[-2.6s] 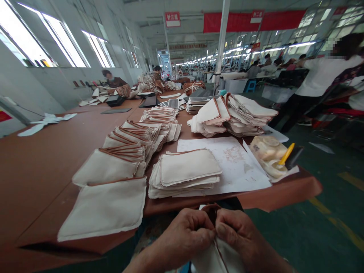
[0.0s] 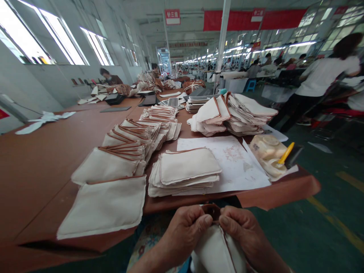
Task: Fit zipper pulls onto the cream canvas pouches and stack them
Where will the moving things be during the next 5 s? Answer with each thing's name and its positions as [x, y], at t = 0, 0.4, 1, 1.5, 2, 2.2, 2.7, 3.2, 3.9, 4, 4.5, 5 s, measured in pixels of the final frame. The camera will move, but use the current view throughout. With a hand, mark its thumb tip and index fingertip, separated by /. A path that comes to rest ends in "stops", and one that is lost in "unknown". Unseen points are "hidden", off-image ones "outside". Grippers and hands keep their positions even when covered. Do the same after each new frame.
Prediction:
cream canvas pouch with brown zipper: [218, 249] [218, 250] [214, 244] [211, 246] [210, 247] [210, 248] [210, 250] [210, 251] [209, 251] [210, 251] [208, 250] [208, 244]
left hand: [214, 216]/[200, 232] [212, 217]/[198, 231] [206, 213]/[197, 226] [202, 210]/[197, 224] [203, 211]/[197, 224] [203, 212]/[198, 225] [206, 215]/[199, 227] [206, 216]/[200, 228] [206, 218]/[198, 230] [206, 218]/[199, 230] [205, 218]/[198, 229] [197, 217]/[194, 231]
right hand: [222, 218]/[232, 236] [221, 217]/[231, 235] [221, 215]/[216, 208] [214, 223]/[209, 205] [211, 224]/[204, 215] [209, 224]/[202, 218] [207, 226]/[200, 220] [206, 226]/[198, 223] [204, 226]/[199, 225] [205, 226]/[200, 225] [203, 225]/[200, 226] [204, 215]/[204, 223]

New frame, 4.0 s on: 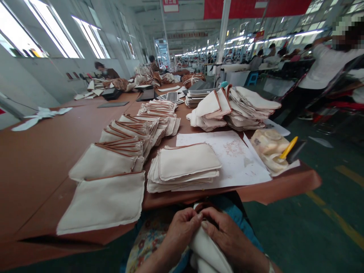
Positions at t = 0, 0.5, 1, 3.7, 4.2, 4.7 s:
cream canvas pouch with brown zipper: [208, 249] [207, 248] [207, 239] [206, 102] [206, 96] [206, 96]
cream canvas pouch with brown zipper: [189, 161] [189, 161] [189, 161] hidden hidden [200, 137]
left hand: [205, 214]/[198, 226] [203, 215]/[197, 225] [196, 213]/[193, 226] unknown
right hand: [203, 223]/[198, 222] [202, 222]/[198, 222] [203, 211]/[203, 218] [206, 108]/[206, 106] [203, 118]/[203, 117] [196, 120]/[190, 124]

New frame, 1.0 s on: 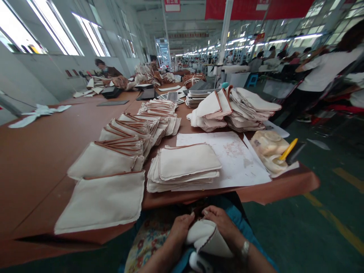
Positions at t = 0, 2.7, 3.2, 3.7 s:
cream canvas pouch with brown zipper: [207, 240] [207, 103] [207, 97] [207, 97]
cream canvas pouch with brown zipper: [189, 161] hidden hidden [202, 138]
right hand: [204, 211]/[203, 219] [206, 109]/[207, 107] [205, 118]/[204, 118] [199, 120]/[193, 124]

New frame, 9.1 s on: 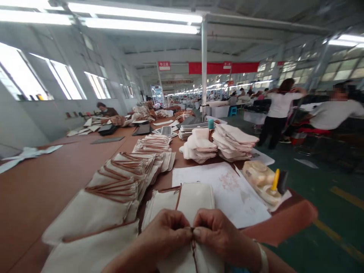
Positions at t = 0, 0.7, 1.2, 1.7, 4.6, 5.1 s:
cream canvas pouch with brown zipper: [185, 259] outside outside outside hidden hidden
right hand: [194, 237]/[198, 241] [203, 263]/[197, 266] [202, 238]/[210, 261] [204, 254]/[217, 266] unknown

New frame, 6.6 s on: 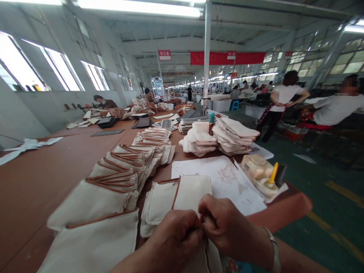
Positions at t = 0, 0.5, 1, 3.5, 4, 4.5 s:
cream canvas pouch with brown zipper: [204, 258] [198, 253] [193, 252] [203, 131] stops
cream canvas pouch with brown zipper: [192, 192] [192, 192] [192, 192] [194, 181] [194, 192] [193, 219]
left hand: [198, 233]/[195, 246] [194, 227]/[196, 234] [193, 219]/[194, 234] [186, 180]/[184, 178] unknown
right hand: [209, 224]/[204, 223] [198, 232]/[203, 232] [203, 228]/[199, 236] [198, 195]/[199, 191] [225, 163]/[218, 162] [191, 223]/[199, 207]

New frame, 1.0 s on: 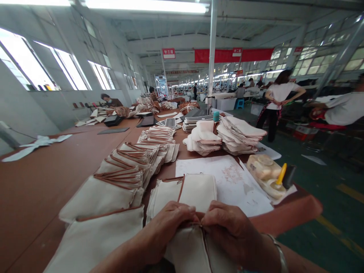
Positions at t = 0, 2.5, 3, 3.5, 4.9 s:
cream canvas pouch with brown zipper: [198, 249] [208, 129] stops
cream canvas pouch with brown zipper: [198, 190] [199, 179] [200, 190] [201, 216] [194, 256]
left hand: [200, 217]/[200, 231] [190, 178]/[188, 176] unknown
right hand: [210, 226]/[206, 234] [203, 193]/[203, 189] [232, 162]/[224, 161] [198, 221]/[205, 205] [194, 231]/[204, 232]

